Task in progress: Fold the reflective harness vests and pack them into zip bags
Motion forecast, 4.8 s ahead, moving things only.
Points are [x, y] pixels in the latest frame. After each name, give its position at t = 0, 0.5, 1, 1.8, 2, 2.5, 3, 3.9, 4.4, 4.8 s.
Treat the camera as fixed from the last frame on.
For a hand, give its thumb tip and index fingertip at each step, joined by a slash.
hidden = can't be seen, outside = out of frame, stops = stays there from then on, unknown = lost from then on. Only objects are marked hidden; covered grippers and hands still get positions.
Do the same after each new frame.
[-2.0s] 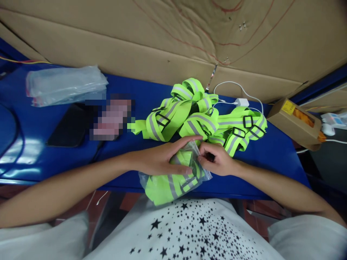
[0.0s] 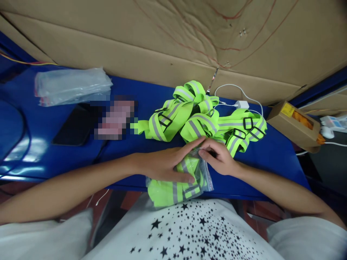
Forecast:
zip bag with folded neon vest: [179, 183] [179, 183] [186, 171] [63, 47] [85, 73] stops
neon reflective harness vest: [166, 121] [166, 121] [166, 121] [166, 121] [166, 121] [166, 121] [157, 113] [176, 164] [159, 163] [155, 168]
left hand: [193, 185]/[203, 135] [193, 185]/[203, 135] [188, 186]/[203, 136] [72, 51]/[67, 40] [88, 67]/[63, 61] [164, 151]/[176, 110] [165, 112]/[159, 100] [154, 202]/[166, 215] unknown
right hand: [200, 153]/[203, 155] [199, 151]/[202, 154] [206, 145]/[206, 149] [202, 145]/[201, 153] [200, 148]/[198, 155] [196, 153]/[195, 158] [195, 157]/[193, 162] [196, 151]/[192, 136] [193, 155]/[190, 136] [195, 154]/[189, 138]

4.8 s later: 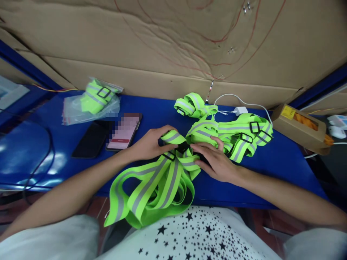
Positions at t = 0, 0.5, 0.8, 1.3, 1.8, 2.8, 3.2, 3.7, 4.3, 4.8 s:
neon reflective harness vest: [160, 177] [159, 176] [161, 179] [163, 188] [165, 195] [162, 189] stops
left hand: [178, 146]/[179, 134] [176, 135]/[172, 126] [179, 147]/[179, 128] [179, 153]/[188, 143] [182, 166]/[187, 159] [180, 160]/[182, 150] stops
right hand: [197, 161]/[190, 147] [192, 183]/[186, 166] [196, 167]/[193, 155] [202, 161]/[193, 156] [198, 163]/[187, 163] [203, 160]/[197, 160] stops

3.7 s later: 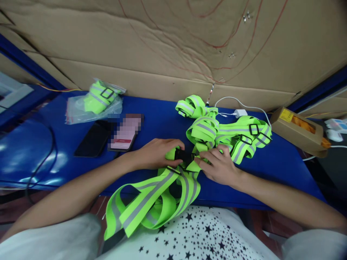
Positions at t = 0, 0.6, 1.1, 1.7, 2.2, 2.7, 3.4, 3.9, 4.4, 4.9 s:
left hand: [181, 161]/[183, 152] [182, 162]/[183, 152] [181, 161]/[183, 151] [180, 160]/[182, 151] [181, 162]/[183, 153] [181, 162]/[184, 154] [181, 162]/[184, 153] [181, 162]/[183, 154] [180, 164]/[182, 155] [181, 166]/[182, 160]
right hand: [204, 160]/[197, 161] [204, 160]/[196, 160] [203, 160]/[197, 161] [204, 160]/[196, 159] [204, 161]/[195, 158] [204, 160]/[195, 158] [204, 161]/[195, 158] [201, 163]/[193, 159] [199, 177]/[191, 167] [196, 169]/[192, 162]

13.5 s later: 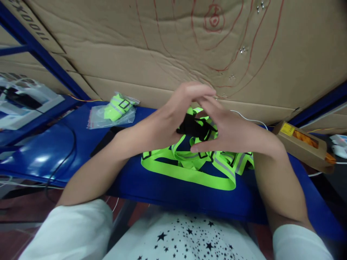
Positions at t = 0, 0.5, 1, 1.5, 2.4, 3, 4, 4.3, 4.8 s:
neon reflective harness vest: [191, 150] [193, 133] [194, 134] [199, 123] [197, 167] [194, 175] [193, 179] [195, 175] [199, 175]
left hand: [195, 133]/[216, 96] [188, 117]/[195, 77] [196, 119]/[202, 105] [208, 113]/[210, 100] [211, 173]/[213, 149] [217, 180]/[229, 169] [211, 170]/[212, 164] [207, 168]/[210, 162] [207, 172]/[213, 163]
right hand: [191, 151]/[183, 103] [210, 105]/[210, 75] [215, 126]/[201, 72] [215, 86]/[211, 57] [208, 160]/[205, 142] [224, 163]/[207, 149] [203, 161]/[199, 153] [207, 160]/[203, 145] [209, 159]/[203, 144]

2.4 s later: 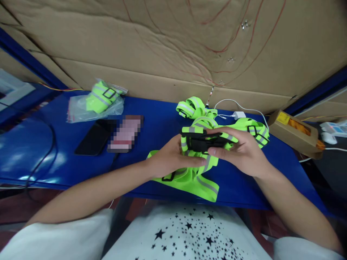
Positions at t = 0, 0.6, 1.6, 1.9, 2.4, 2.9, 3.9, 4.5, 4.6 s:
neon reflective harness vest: [195, 160] [193, 170] [191, 172] [193, 169] [197, 168] [196, 165] [195, 167] [197, 165] [203, 162]
left hand: [211, 166]/[212, 141] [218, 174]/[230, 162] [209, 163]/[210, 156] [207, 161]/[209, 155] [206, 165]/[211, 155] [197, 165]/[208, 153] [205, 169]/[208, 153] [207, 178]/[217, 171] [208, 186]/[218, 181]
right hand: [207, 153]/[203, 134] [226, 156]/[208, 142] [201, 153]/[196, 145] [206, 152]/[201, 137] [208, 151]/[202, 136] [208, 156]/[193, 152] [201, 165]/[194, 139] [209, 161]/[203, 148] [216, 155]/[208, 146]

